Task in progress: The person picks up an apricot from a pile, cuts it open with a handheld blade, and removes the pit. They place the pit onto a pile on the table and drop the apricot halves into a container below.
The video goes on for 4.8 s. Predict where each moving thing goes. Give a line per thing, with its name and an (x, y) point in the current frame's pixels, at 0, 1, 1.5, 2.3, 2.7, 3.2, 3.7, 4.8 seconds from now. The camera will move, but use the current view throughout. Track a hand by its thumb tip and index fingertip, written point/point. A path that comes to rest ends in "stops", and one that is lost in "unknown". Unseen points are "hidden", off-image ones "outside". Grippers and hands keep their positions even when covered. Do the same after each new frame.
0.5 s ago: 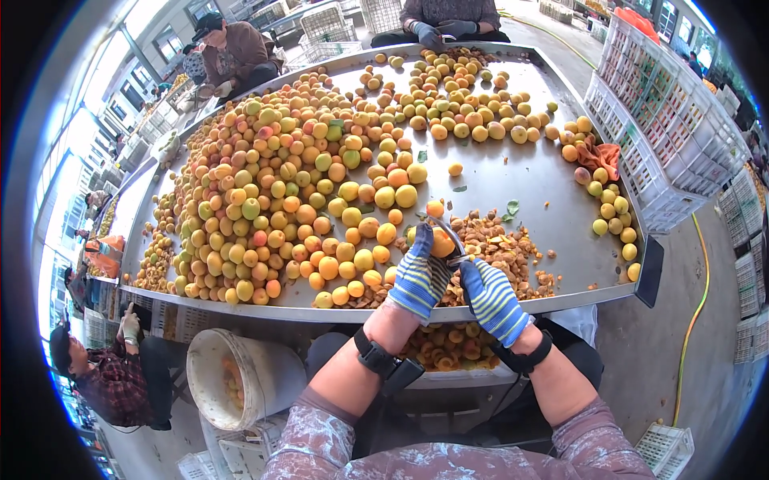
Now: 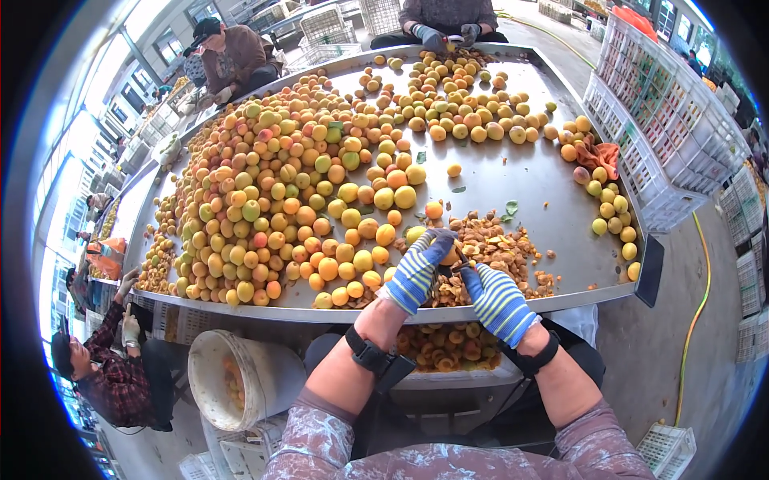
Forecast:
orange apricot: (446, 251) (443, 244) (446, 242) (448, 245) (433, 235) (443, 252) (449, 257) (481, 290)
curved knife with red handle: (461, 257) (460, 253) (465, 257) (468, 255) (469, 254) (490, 226) (475, 251) (553, 215)
left hand: (435, 232)/(449, 232) (425, 228)/(456, 231) (455, 242)/(447, 221) (456, 248)/(454, 232) (429, 237)/(435, 228) (446, 252)/(449, 223) (439, 250)/(453, 233) (462, 248)/(492, 270)
right hand: (465, 271)/(471, 277) (463, 268)/(474, 272) (465, 270)/(479, 274) (460, 265)/(461, 290) (473, 267)/(477, 282) (480, 248)/(493, 244) (464, 259)/(471, 248) (535, 213)/(523, 245)

